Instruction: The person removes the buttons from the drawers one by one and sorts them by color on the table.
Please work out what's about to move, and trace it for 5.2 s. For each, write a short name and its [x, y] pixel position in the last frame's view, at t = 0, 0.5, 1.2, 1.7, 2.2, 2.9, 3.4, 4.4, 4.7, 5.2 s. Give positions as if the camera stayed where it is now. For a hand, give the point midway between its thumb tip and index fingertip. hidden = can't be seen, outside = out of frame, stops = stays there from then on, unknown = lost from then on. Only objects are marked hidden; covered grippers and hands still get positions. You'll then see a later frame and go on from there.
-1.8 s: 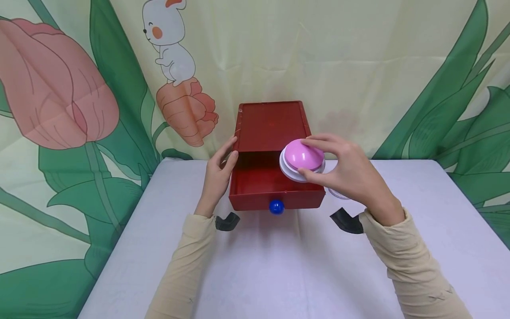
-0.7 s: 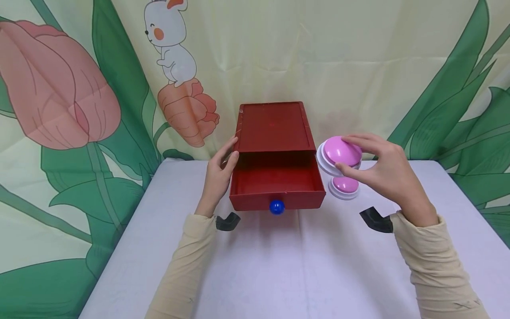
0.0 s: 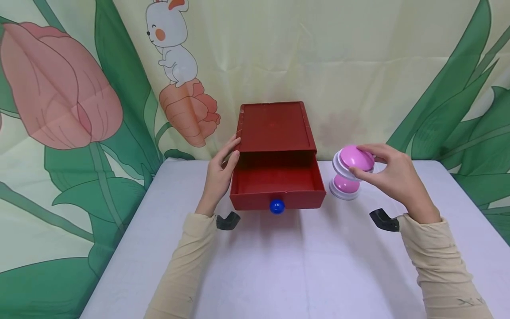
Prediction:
pink button with white base: [354, 162] [363, 168] [373, 174] [379, 177] [378, 180] [377, 184] stops
right hand: [358, 160] [368, 165] [378, 171] [382, 173] [382, 177] [381, 180] [380, 180] [375, 169] [370, 168] [360, 172]

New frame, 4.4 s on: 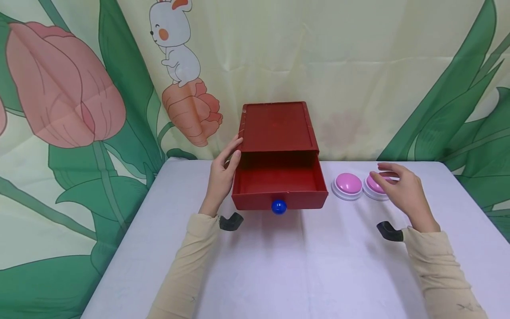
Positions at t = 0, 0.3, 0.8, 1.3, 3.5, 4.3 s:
right hand: [378, 170] [373, 169] [363, 172] [355, 177] [296, 211] [282, 212]

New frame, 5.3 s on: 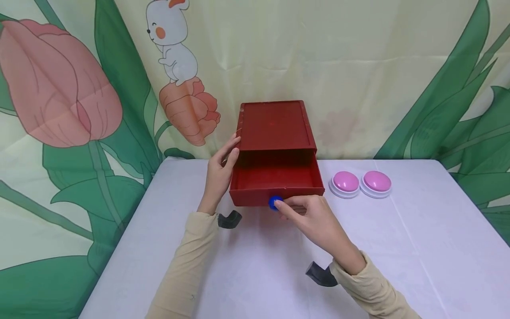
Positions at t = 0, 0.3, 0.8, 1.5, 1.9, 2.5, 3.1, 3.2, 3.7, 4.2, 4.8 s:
red drawer with blue knob: [276, 187] [276, 186] [276, 181] [276, 176] [276, 172] [275, 168] [275, 165] [275, 164] stops
right hand: [277, 207] [277, 205] [277, 201] [276, 194] [276, 187] [275, 180] [275, 176] [275, 175] [275, 171] stops

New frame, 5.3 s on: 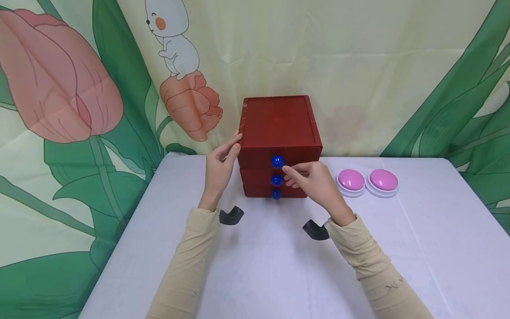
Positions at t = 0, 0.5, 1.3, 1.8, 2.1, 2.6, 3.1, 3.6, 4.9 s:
red drawer with blue knob: [277, 178] [277, 178] [277, 178] [277, 179] [278, 180] [278, 182] [278, 185] [278, 187] [278, 193]
right hand: [286, 173] [286, 180] [277, 185] [277, 187] [277, 189] [277, 192] [278, 197] [278, 200] [277, 210]

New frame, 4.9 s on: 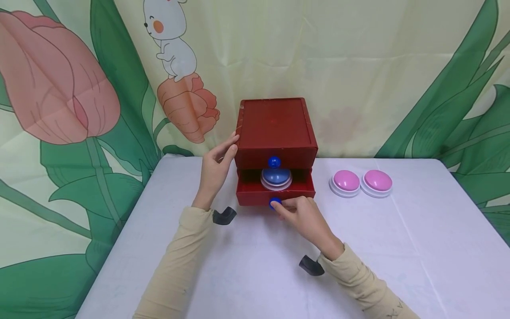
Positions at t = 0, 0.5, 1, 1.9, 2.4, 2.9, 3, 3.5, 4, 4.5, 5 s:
red drawer with blue knob: [275, 193] [276, 196] [276, 198] [275, 205] stops
right hand: [274, 210] [275, 213] [275, 217] [275, 228] [276, 224] [283, 216] [285, 214] [290, 202] [287, 192] [279, 190] [277, 188]

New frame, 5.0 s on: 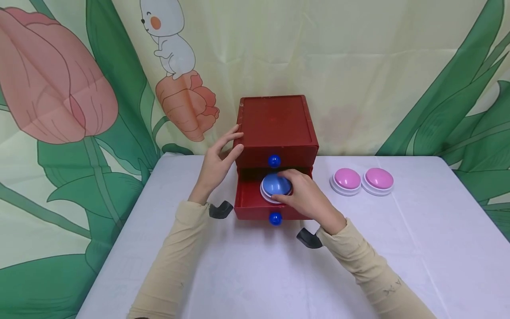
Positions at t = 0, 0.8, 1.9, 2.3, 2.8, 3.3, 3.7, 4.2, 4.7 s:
blue button with white base: [276, 187] [275, 188] [289, 187] [298, 186] [312, 182] [324, 185] [334, 184] [346, 188] [357, 194]
right hand: [278, 187] [277, 187] [290, 188] [302, 187] [316, 182] [327, 183] [339, 184] [350, 188] [360, 193]

